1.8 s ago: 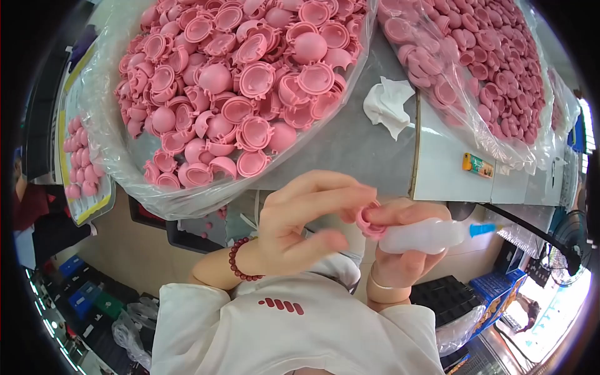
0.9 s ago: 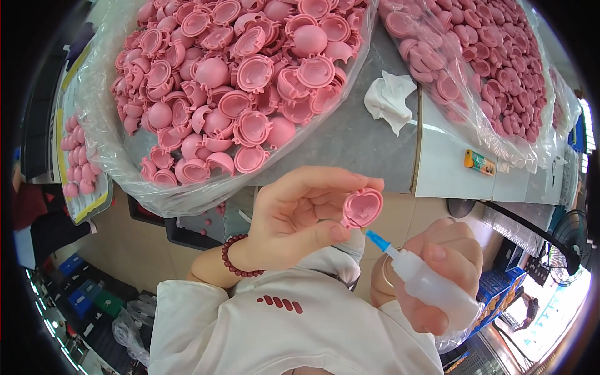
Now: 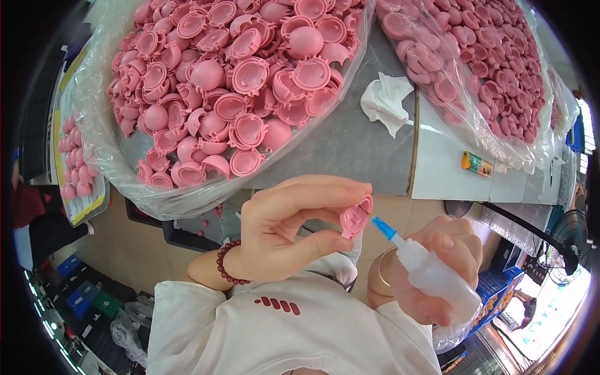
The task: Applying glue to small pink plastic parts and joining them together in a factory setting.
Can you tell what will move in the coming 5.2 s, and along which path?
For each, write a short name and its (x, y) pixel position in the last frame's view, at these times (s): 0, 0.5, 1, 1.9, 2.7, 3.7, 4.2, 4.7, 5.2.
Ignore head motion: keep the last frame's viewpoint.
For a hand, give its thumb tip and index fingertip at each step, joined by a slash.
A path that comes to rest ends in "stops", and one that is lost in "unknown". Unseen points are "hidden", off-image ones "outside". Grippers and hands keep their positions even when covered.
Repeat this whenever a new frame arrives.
glue bottle with blue nozzle: (434, 277) (511, 218) (508, 181) (508, 181) (508, 181) (519, 197) (452, 156) (453, 159) (460, 169)
pink plastic half-shell: (356, 217) (346, 212) (355, 221) (365, 230) (367, 220) (337, 232) (328, 264) (70, 159) hidden
pink plastic half-shell: (145, 172) (145, 172) (145, 172) (145, 172) (145, 172) (145, 172) (145, 172) (145, 172) (110, 158)
small pink plastic cap: hidden hidden hidden (428, 150) (378, 219) (328, 213) (319, 254) (69, 156) hidden
left hand: (344, 256)/(349, 194) (326, 232)/(347, 180) (331, 246)/(351, 181) (354, 268)/(358, 205) (358, 243)/(368, 199) (311, 258)/(348, 206) (312, 294)/(345, 235) (74, 152)/(64, 145) (130, 152)/(127, 143)
right hand: (430, 346)/(443, 236) (518, 229)/(531, 210) (528, 198)/(539, 214) (439, 164)/(438, 140) (368, 223)/(386, 207) (520, 186)/(521, 184) (457, 156)/(445, 136) (458, 158)/(444, 139) (463, 170)/(447, 146)

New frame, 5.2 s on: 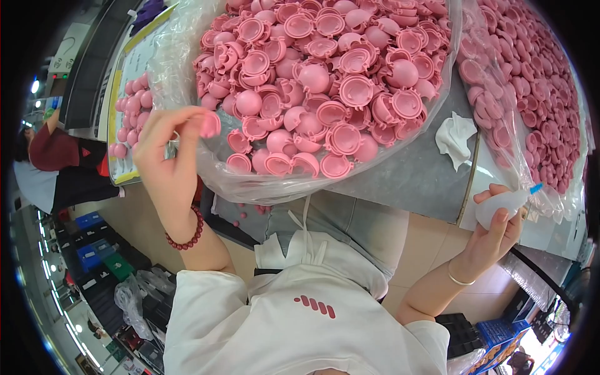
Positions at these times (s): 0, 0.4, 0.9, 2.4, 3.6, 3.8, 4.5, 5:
glue bottle with blue nozzle: (502, 207) (498, 219) (497, 245) (485, 280) (491, 287) (539, 246) hidden hidden
pink plastic half-shell: (209, 125) (207, 129) (227, 167) (429, 225) (419, 235) (423, 225) (427, 236) (429, 235)
left hand: (213, 126)/(211, 117) (221, 126)/(215, 110) (213, 169)/(217, 157) (410, 257)/(425, 206) (402, 249)/(426, 217) (405, 244)/(429, 209) (415, 263)/(428, 218) (418, 249)/(429, 209)
right hand: (505, 208)/(494, 185) (502, 232)/(492, 198) (500, 268)/(493, 222) (465, 343)/(487, 253) (470, 341)/(502, 254) (545, 252)/(554, 245) (547, 156)/(556, 144) (503, 188)/(515, 172)

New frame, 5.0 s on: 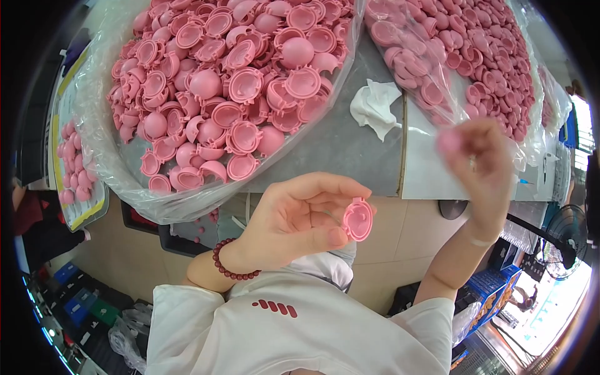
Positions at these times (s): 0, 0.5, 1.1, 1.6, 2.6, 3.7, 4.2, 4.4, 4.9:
glue bottle with blue nozzle: hidden (501, 175) (501, 175) (501, 175) (476, 196) (429, 277) (428, 272) (435, 275) (433, 269)
pink plastic half-shell: (358, 219) (362, 219) (361, 218) (355, 226) (78, 181) hidden hidden hidden hidden
pink plastic half-shell: hidden hidden hidden hidden hidden (355, 216) (357, 225) (355, 226) (350, 230)
small pink plastic cap: (450, 142) (385, 225) (360, 220) (345, 222) (77, 179) hidden hidden hidden hidden
left hand: (345, 239)/(356, 190) (352, 246)/(362, 196) (360, 252)/(372, 191) (351, 261)/(363, 206) (71, 159)/(60, 151) (347, 252)/(345, 197) (343, 256)/(350, 208) (341, 256)/(350, 207) (340, 248)/(351, 207)
right hand: (447, 149)/(458, 129) (379, 228)/(392, 207) (355, 232)/(378, 218) (516, 209)/(523, 214) (481, 203)/(476, 174) (425, 335)/(429, 240) (429, 332)/(426, 234) (430, 336)/(434, 245) (436, 329)/(435, 229)

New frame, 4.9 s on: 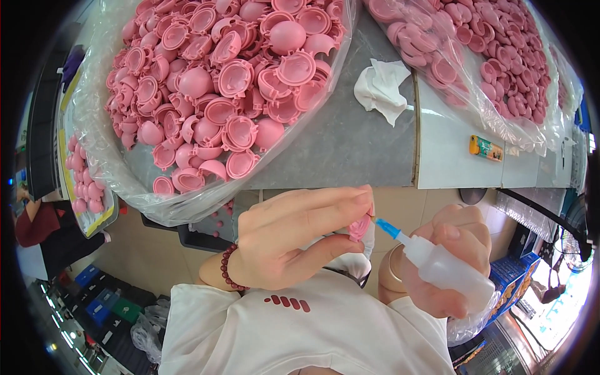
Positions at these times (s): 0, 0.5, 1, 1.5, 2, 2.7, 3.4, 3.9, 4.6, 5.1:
glue bottle with blue nozzle: (448, 271) (533, 181) (531, 177) (529, 170) (525, 162) (525, 162) (525, 162) (529, 171) (485, 193) (479, 206)
pink plastic half-shell: (360, 226) (348, 230) (361, 239) (355, 234) (344, 206) (374, 220) (375, 217) (340, 233) (107, 200) hidden
small pink plastic cap: hidden hidden hidden hidden (427, 156) (385, 220) (364, 215) (328, 218) (105, 195) hidden
left hand: (351, 245)/(360, 202) (331, 258)/(352, 208) (340, 273)/(371, 200) (346, 274)/(356, 217) (341, 245)/(337, 178) (362, 234)/(372, 193) (366, 255)/(376, 195) (312, 262)/(354, 214) (108, 194)/(96, 173) (168, 182)/(158, 169)
right hand: (449, 336)/(451, 227) (537, 179)/(546, 179) (542, 137)/(556, 138) (491, 62)/(490, 43) (438, 175)/(433, 152) (380, 219)/(392, 199) (465, 230)/(485, 221) (526, 174)/(533, 180) (490, 207)/(489, 154) (483, 220)/(484, 168)

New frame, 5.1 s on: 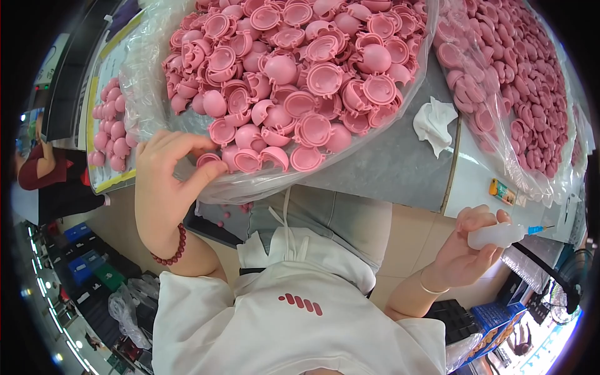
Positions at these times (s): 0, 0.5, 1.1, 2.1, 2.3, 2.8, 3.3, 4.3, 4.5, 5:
glue bottle with blue nozzle: (495, 236) (477, 258) (499, 255) (486, 272) (488, 272) (488, 275) (534, 206) stops
pink plastic half-shell: (209, 162) (399, 226) (418, 226) (413, 232) (412, 232) (406, 227) (414, 230) (407, 230) (407, 225) (411, 232)
small pink plastic cap: hidden hidden hidden hidden hidden hidden hidden (466, 186) (455, 183) (418, 235)
left hand: (212, 159)/(205, 142) (394, 256)/(405, 208) (403, 241)/(416, 195) (392, 263)/(409, 210) (390, 264)/(408, 211) (388, 243)/(407, 213) (385, 253)/(402, 195) (388, 258)/(403, 207) (387, 261)/(397, 204) (397, 253)/(410, 211)
right hand: (495, 249)/(501, 207) (471, 284)/(468, 223) (492, 290)/(530, 232) (459, 346)/(482, 251) (458, 346)/(484, 249) (466, 338)/(500, 258) (537, 214)/(549, 227) (475, 184)/(485, 162) (453, 198)/(463, 180) (409, 243)/(431, 222)

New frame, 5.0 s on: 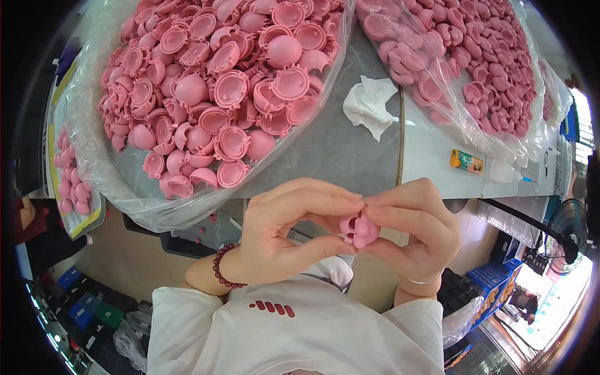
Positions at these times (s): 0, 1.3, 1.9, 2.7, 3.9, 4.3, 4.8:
glue bottle with blue nozzle: (504, 172) (512, 196) (481, 210) (460, 235) (434, 268) (472, 252) (503, 176)
pink plastic half-shell: (353, 229) (206, 299) hidden hidden hidden hidden hidden
pink plastic half-shell: (154, 165) (154, 165) (152, 163) (351, 220) (349, 223) (347, 222) (353, 240)
small pink plastic cap: (366, 230) (197, 294) hidden hidden hidden hidden hidden
left hand: (347, 251)/(351, 206) (197, 334)/(209, 278) (155, 171)/(153, 153) (346, 254)/(350, 196) (339, 258)/(344, 203) (335, 232)/(342, 206) (326, 271)/(340, 217)
right hand: (359, 239)/(377, 214) (517, 186)/(517, 177) (479, 209)/(488, 182) (454, 256)/(466, 192) (430, 334)/(432, 225) (477, 298)/(505, 232) (516, 188)/(529, 199)

